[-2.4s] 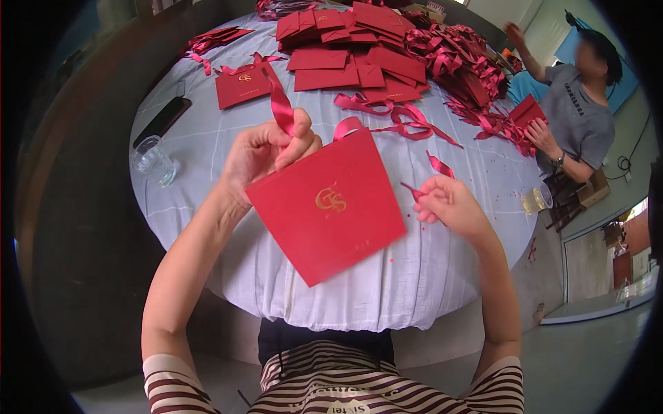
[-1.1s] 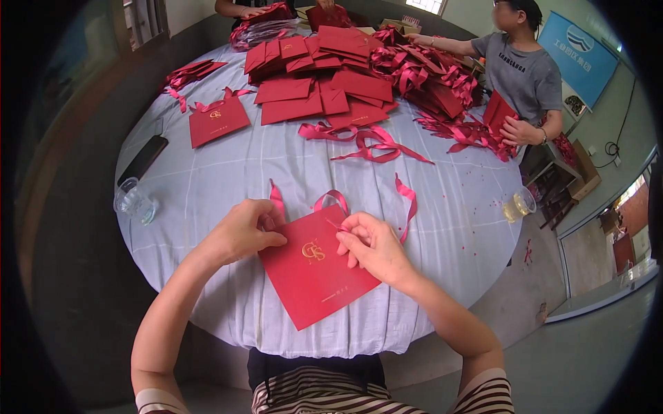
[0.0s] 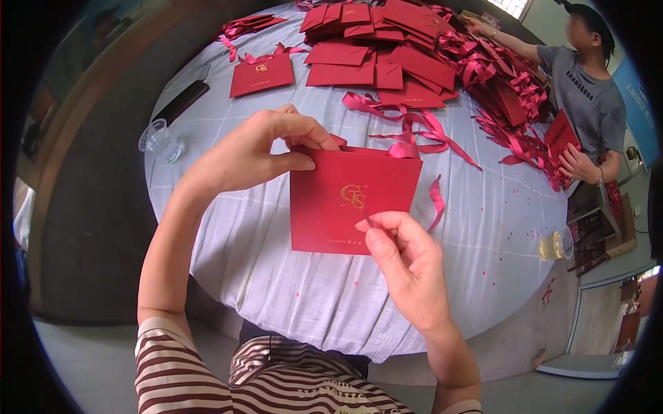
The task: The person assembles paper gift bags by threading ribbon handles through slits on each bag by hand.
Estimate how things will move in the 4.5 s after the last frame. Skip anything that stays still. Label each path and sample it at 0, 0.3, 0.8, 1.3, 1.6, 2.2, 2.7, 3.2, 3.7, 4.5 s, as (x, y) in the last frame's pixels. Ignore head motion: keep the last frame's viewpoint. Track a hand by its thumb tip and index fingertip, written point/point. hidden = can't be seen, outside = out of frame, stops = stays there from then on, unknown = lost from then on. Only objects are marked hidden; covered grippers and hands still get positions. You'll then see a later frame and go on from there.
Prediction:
red paper gift bag with gold logo: (352, 200) (353, 206) (340, 212) (343, 216) (345, 218) (344, 220) (349, 226) (370, 230) (354, 240) (345, 261)
pink satin ribbon: (404, 150) (404, 151) (398, 158) (408, 170) (413, 175) (417, 181) (422, 196) (422, 196) (432, 208) (354, 189)
pink satin ribbon: (435, 205) (428, 204) (366, 225) (363, 230) (359, 230) (344, 210) (370, 224) (398, 240) (428, 257) (361, 295)
left hand: (306, 165)/(328, 147) (319, 171)/(338, 153) (319, 177)/(341, 159) (318, 186)/(343, 168) (319, 192)/(346, 172) (322, 197)/(350, 177) (317, 212)/(347, 194) (312, 214)/(344, 202) (318, 213)/(345, 201) (318, 214)/(334, 203)
right hand: (372, 232)/(363, 227) (374, 216)/(363, 217) (341, 203)/(346, 205) (340, 208)/(349, 209) (341, 212)/(353, 210) (340, 215)/(349, 216) (337, 226)/(348, 237) (336, 221)/(345, 222) (337, 229)/(366, 211) (348, 218)/(359, 216)

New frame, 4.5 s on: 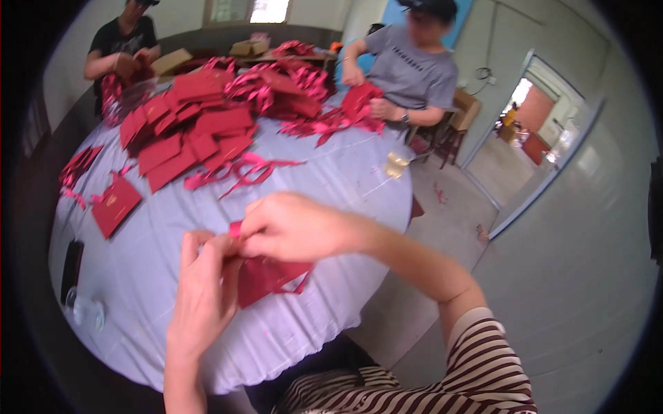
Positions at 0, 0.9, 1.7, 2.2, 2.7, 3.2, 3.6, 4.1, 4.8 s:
red paper gift bag with gold logo: (267, 273) (268, 265) (275, 256) (274, 254) (260, 251) (246, 265) (249, 265) (249, 267) (267, 257)
pink satin ribbon: (237, 229) hidden (301, 217) (301, 218) (274, 205) (245, 208) (246, 209) (247, 210) (287, 201)
pink satin ribbon: (295, 286) (286, 284) (247, 257) (241, 252) (242, 250) (238, 251) (257, 248) (276, 235) (294, 278)
left hand: (230, 262)/(233, 243) (237, 261)/(241, 245) (237, 270)/(249, 243) (241, 268)/(247, 248) (229, 253)/(228, 240) (211, 242)/(208, 239) (209, 246)/(206, 243) (227, 232)/(223, 227) (260, 226)/(264, 216)
right hand: (247, 248)/(253, 244) (242, 239)/(242, 242) (203, 169)/(205, 173) (197, 159)/(199, 167) (230, 154)/(227, 146) (258, 258)/(262, 251) (303, 246)/(297, 241) (303, 221)/(297, 215) (291, 240)/(287, 254)

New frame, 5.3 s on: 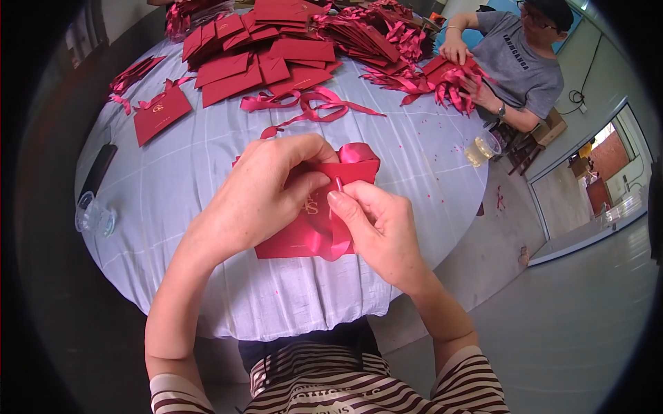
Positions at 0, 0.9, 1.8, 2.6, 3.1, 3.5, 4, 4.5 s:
red paper gift bag with gold logo: (311, 211) (315, 193) (311, 203) (324, 205) (322, 203) (320, 207) (325, 209) (324, 211)
pink satin ribbon: (356, 154) (348, 162) (275, 159) (374, 164) (338, 164) (345, 172) (367, 188) (371, 191)
pink satin ribbon: (331, 240) (324, 250) (340, 248) (336, 157) (352, 150) (345, 158) (370, 146) (347, 181)
left hand: (315, 180)/(322, 168) (311, 200)/(329, 180) (321, 205)/(330, 177) (317, 201)/(327, 186) (323, 209)/(328, 189) (329, 213)/(334, 193) (330, 217)/(338, 171) (331, 217)/(339, 175)
right hand: (334, 197)/(336, 207) (334, 193)/(329, 204) (346, 176)/(355, 175) (346, 112)/(336, 121) (387, 131)/(349, 114) (362, 162)/(341, 154) (385, 147)/(352, 123) (369, 166)/(357, 153)

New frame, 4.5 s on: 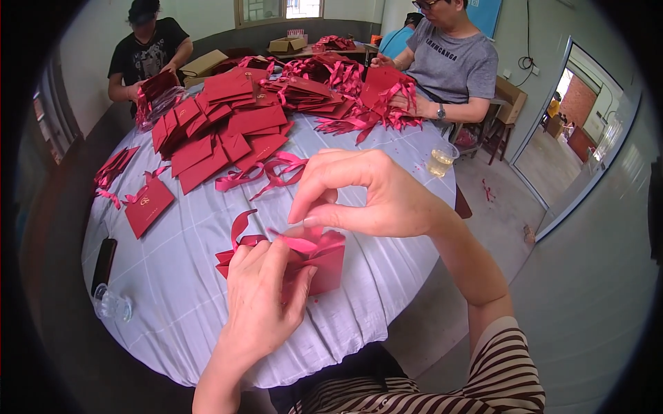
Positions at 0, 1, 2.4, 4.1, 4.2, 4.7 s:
pink satin ribbon: (329, 241) (330, 247) (250, 245) (253, 245) (252, 245) hidden
pink satin ribbon: (298, 242) (284, 217) (301, 209) (297, 206) (298, 211) (302, 216)
left hand: (305, 270)/(299, 236) (306, 272)/(315, 237) (310, 277)/(307, 234) (303, 286)/(309, 225) (302, 285)/(290, 217) (308, 282)/(276, 243)
right hand: (313, 225)/(299, 219) (314, 203)/(285, 198) (318, 210)/(302, 197) (284, 185)/(281, 186) (294, 179)/(287, 188) (282, 201)/(281, 213)

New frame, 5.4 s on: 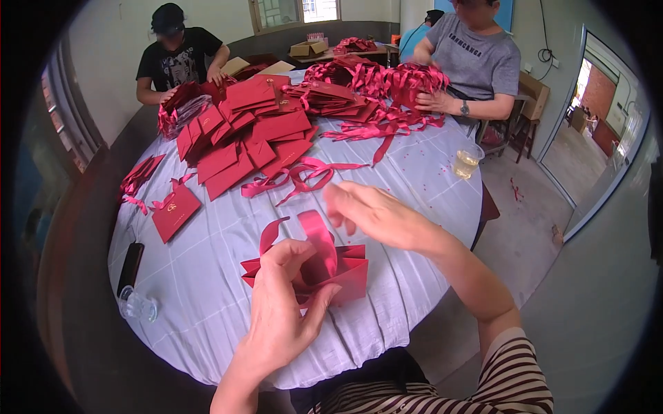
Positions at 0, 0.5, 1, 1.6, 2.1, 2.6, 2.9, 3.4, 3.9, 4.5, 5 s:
red paper gift bag with gold logo: (316, 276) (316, 276) (321, 274) (318, 272) (315, 271) (312, 280) (318, 285) (316, 308) (321, 307) (325, 306) (337, 311)
pink satin ribbon: hidden hidden (278, 252) (277, 253) (274, 248) (265, 247) (280, 246) (274, 251) (275, 252) (282, 250) (292, 260)
pink satin ribbon: (321, 238) (329, 222) (335, 217) (337, 212) (335, 212) (305, 247) (308, 254) (302, 275) (307, 274) (290, 256) (306, 271)
left hand: (331, 288)/(298, 246) (330, 283)/(295, 227) (333, 285)/(324, 255) (334, 284)/(341, 260) (326, 276)/(333, 252) (270, 243)/(257, 231) (254, 253)/(257, 268) (273, 244)/(287, 247) (276, 245)/(288, 250) (306, 271)/(307, 250) (315, 284)/(319, 269)
right hand: (321, 209)/(325, 217) (321, 233)/(312, 226) (330, 186)/(326, 188) (335, 173)/(331, 181) (335, 166)/(330, 179) (315, 213)/(310, 223) (319, 217)/(316, 229) (313, 246)/(314, 255) (322, 242)/(325, 234) (275, 240)/(279, 241) (281, 243)/(286, 242)

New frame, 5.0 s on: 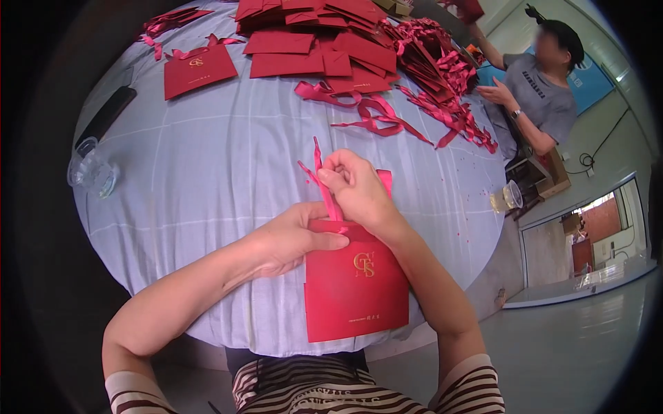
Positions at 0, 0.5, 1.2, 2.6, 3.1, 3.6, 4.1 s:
red paper gift bag with gold logo: (357, 282) (356, 283) (357, 293) (331, 258) stops
pink satin ribbon: (326, 197) (330, 200) (346, 201) (304, 178) stops
pink satin ribbon: (337, 217) (353, 236) (363, 249) (330, 205) (329, 208) (324, 208) (323, 208)
left hand: (349, 241)/(356, 223) (350, 243)/(358, 220) (351, 258)/(365, 234) (320, 217)/(327, 188) stops
right hand: (320, 170)/(323, 172) (333, 189)/(345, 204) (347, 172)/(349, 166) (351, 210)/(358, 197) (348, 214)/(354, 195) (343, 213)/(354, 208) (341, 208)/(352, 205)

